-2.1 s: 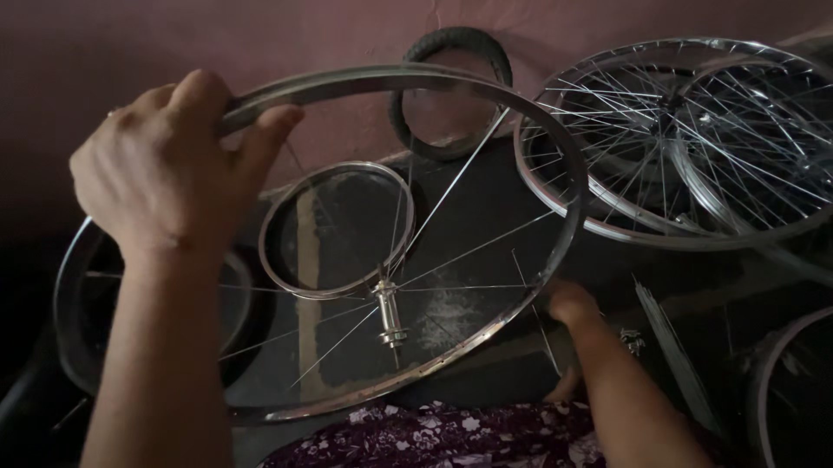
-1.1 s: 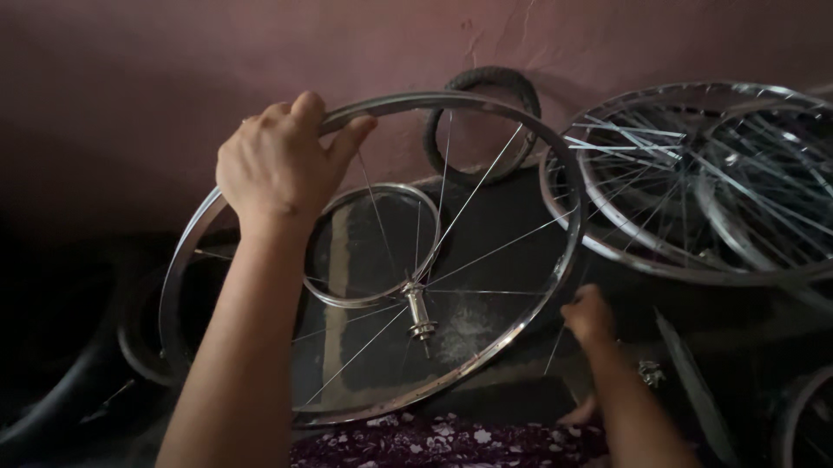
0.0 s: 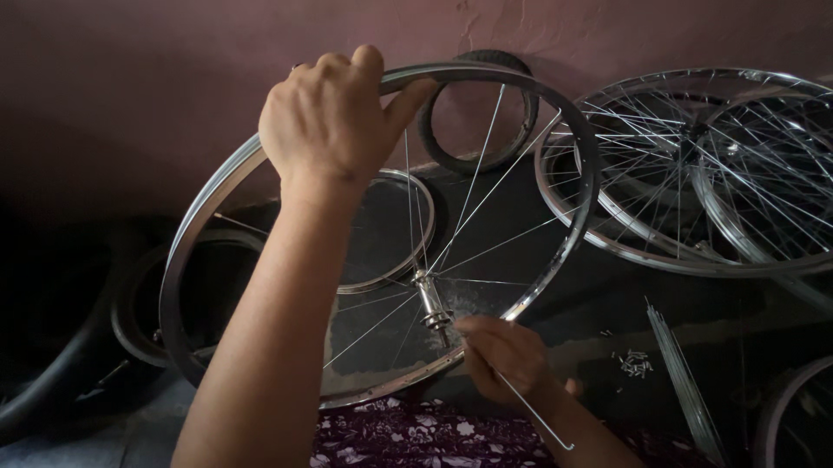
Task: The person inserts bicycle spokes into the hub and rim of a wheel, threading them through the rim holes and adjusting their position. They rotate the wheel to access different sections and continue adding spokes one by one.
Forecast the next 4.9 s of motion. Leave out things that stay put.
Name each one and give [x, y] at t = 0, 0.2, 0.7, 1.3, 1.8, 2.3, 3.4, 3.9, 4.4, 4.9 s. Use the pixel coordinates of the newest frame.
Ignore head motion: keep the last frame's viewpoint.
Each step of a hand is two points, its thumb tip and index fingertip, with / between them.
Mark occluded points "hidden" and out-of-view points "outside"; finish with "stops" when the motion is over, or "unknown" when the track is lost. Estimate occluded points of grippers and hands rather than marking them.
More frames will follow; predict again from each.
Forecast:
thin metal spoke: [501, 378] [498, 386] [482, 399] [422, 380] [397, 373] [413, 345] [417, 326] [416, 344] [422, 346] hidden
left hand: [436, 84]/[357, 101] [438, 86]/[359, 107] [443, 92]/[361, 107] [439, 94]/[359, 108] [425, 97]/[348, 112] [414, 96]/[342, 112] [427, 97]/[349, 115] [432, 97]/[352, 114] [426, 97]/[350, 119] [424, 97]/[347, 113]
right hand: [467, 339]/[468, 338] [464, 339]/[464, 341] [451, 347]/[456, 350] [431, 395]/[409, 345] [373, 439]/[383, 365] [380, 414]/[395, 407] [419, 345]/[409, 330] [399, 444]/[397, 437] [405, 452]/[394, 434] [422, 401]/[404, 366]

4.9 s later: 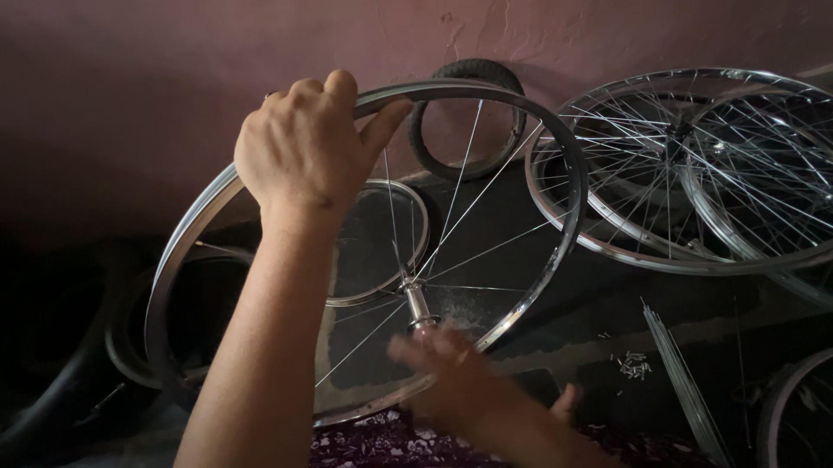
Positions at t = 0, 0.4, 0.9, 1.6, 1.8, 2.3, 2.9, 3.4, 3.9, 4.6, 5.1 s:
partly laced bicycle wheel: [388, 265] [390, 267] [372, 271] [383, 256] [378, 260] [382, 269] [383, 258] stops
thin metal spoke: hidden hidden hidden hidden hidden [603, 290] [558, 336] [563, 345] [519, 330] stops
bundle of metal spokes: [682, 380] [682, 380] [682, 380] [649, 339] [640, 336] [650, 346] stops
left hand: [410, 106]/[333, 126] [404, 111]/[329, 131] [382, 113]/[315, 138] [394, 112]/[318, 127] [376, 115]/[307, 134] [391, 101]/[324, 129] [384, 92]/[318, 116] [405, 86]/[333, 104] stops
right hand: [423, 414]/[403, 379] [488, 299]/[500, 250] [662, 371]/[683, 360] [629, 338]/[637, 326] [630, 324]/[639, 317] [609, 305]/[600, 288] [508, 330]/[506, 325] [526, 332]/[522, 324] [508, 325]/[494, 322] [503, 324]/[490, 317] [506, 325]/[492, 324]

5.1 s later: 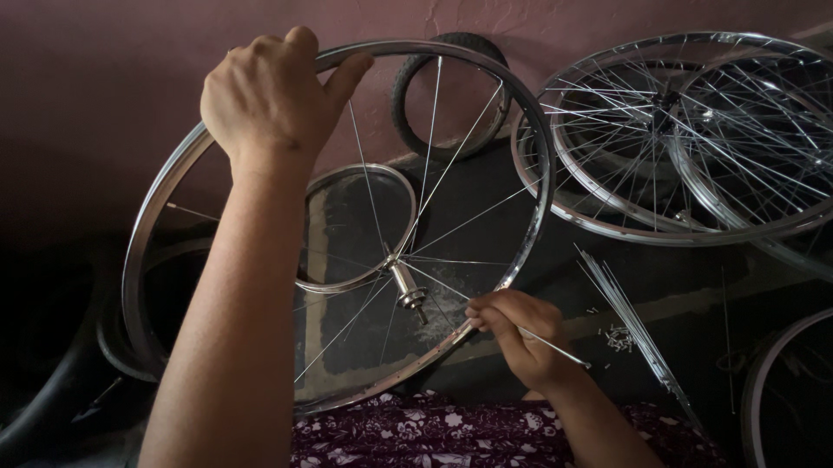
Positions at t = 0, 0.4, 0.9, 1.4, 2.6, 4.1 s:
thin metal spoke: [497, 313] [496, 316] [492, 319] [493, 317] [480, 329] [478, 342]
right hand: [488, 309]/[474, 309] [486, 310]/[472, 306] [478, 315]/[469, 310] [479, 313]/[470, 311] [467, 330]/[461, 322] [463, 338]/[458, 328]

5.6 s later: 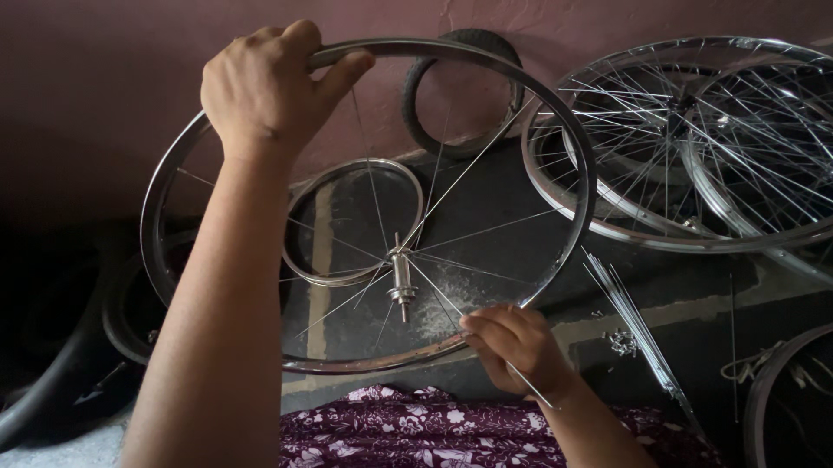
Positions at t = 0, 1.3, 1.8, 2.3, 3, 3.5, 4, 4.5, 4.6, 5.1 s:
thin metal spoke: [480, 333] [479, 336] [481, 332] [480, 331] [485, 344] [482, 345] [480, 344] [456, 342] [457, 347] [420, 336]
left hand: [364, 64]/[301, 71] [367, 63]/[304, 69] [367, 64]/[305, 70] [369, 65]/[303, 74] [389, 52]/[329, 57] [409, 35]/[348, 46] [394, 39]/[337, 50] [398, 41]/[334, 41] stops
right hand: [468, 331]/[467, 324] [467, 333]/[467, 329] [466, 330]/[468, 324] [467, 327]/[466, 322] [468, 337]/[466, 330] [462, 335]/[462, 331] [459, 336]/[457, 331] [426, 342]/[427, 314] [427, 349]/[433, 327] [445, 302]/[443, 277]

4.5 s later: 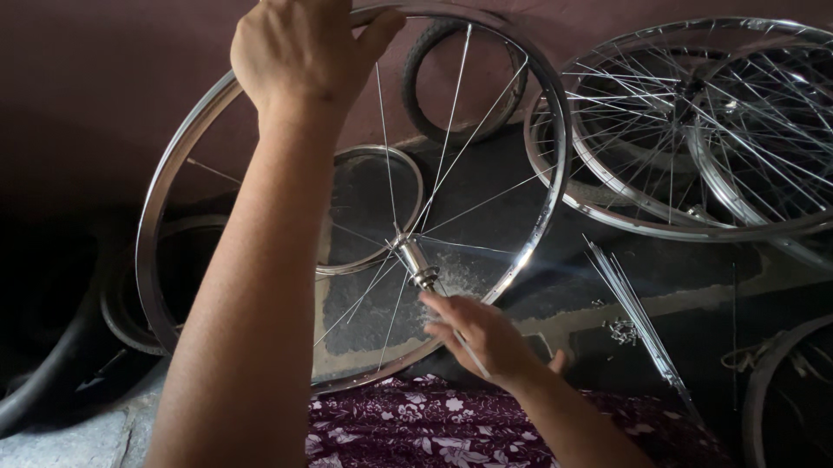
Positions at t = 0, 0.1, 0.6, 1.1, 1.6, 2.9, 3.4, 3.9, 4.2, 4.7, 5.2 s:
thin metal spoke: [456, 331] [456, 336] [419, 325] [437, 350] [447, 365] [482, 331] [486, 335] [483, 340] [485, 336] [485, 334] [477, 332]
left hand: [397, 19]/[329, 19] [399, 19]/[329, 19] [396, 24]/[328, 23] [393, 27]/[322, 38] [390, 23]/[320, 30] [377, 23]/[311, 49] [382, 21]/[311, 28] [375, 22]/[307, 43] [377, 22]/[304, 35] [377, 24]/[308, 40] [376, 23]/[306, 42]
right hand: [426, 331]/[427, 303] [426, 338]/[433, 316] [444, 291]/[442, 266] [433, 316]/[443, 310] [461, 389]/[461, 378] [504, 362]/[495, 337] [508, 368]/[502, 349] [506, 373]/[500, 357] [507, 371]/[499, 346] [506, 366]/[497, 342] [499, 360]/[487, 335]

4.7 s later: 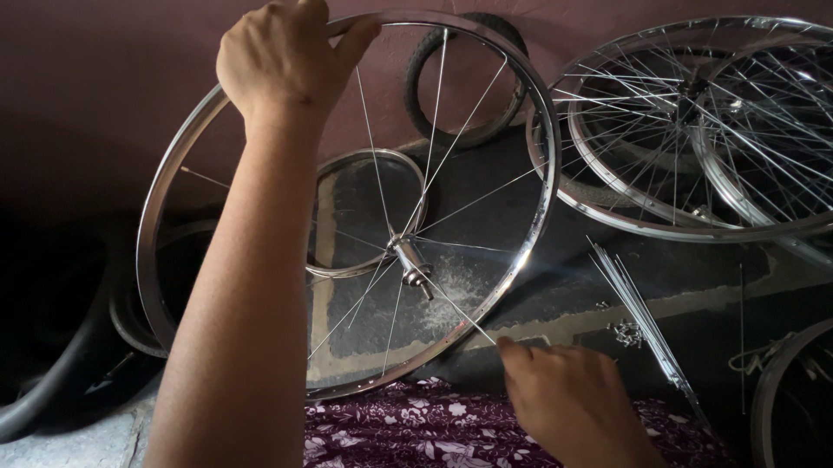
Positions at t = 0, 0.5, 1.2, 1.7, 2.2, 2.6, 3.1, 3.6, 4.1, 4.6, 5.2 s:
partly laced bicycle wheel: [371, 224] [371, 223] [376, 225] [370, 241] [319, 275] [342, 321] [409, 266] [404, 245] [395, 232] [408, 228] [411, 232]
thin metal spoke: [488, 337] [480, 335] [390, 245] hidden hidden hidden hidden hidden hidden hidden hidden
thin metal spoke: hidden hidden hidden hidden hidden hidden hidden hidden [709, 266] [560, 300] [536, 294]
left hand: [377, 29]/[309, 47] [377, 29]/[308, 49] [398, 26]/[330, 45] [376, 63]/[334, 27] [138, 276]/[94, 243] [111, 284]/[89, 261] [294, 167]/[278, 119] [275, 165]/[255, 116] [352, 125]/[338, 36] [345, 115]/[351, 31] [349, 111]/[356, 28]
right hand: [510, 369]/[501, 345] [503, 363]/[490, 338] [449, 286]/[443, 258] [637, 273]/[649, 260] [616, 311]/[631, 304] [637, 315]/[650, 314] [646, 302]/[654, 305] [646, 302]/[650, 306] [725, 277]/[716, 269] [596, 321]/[592, 303] [561, 311]/[553, 293]

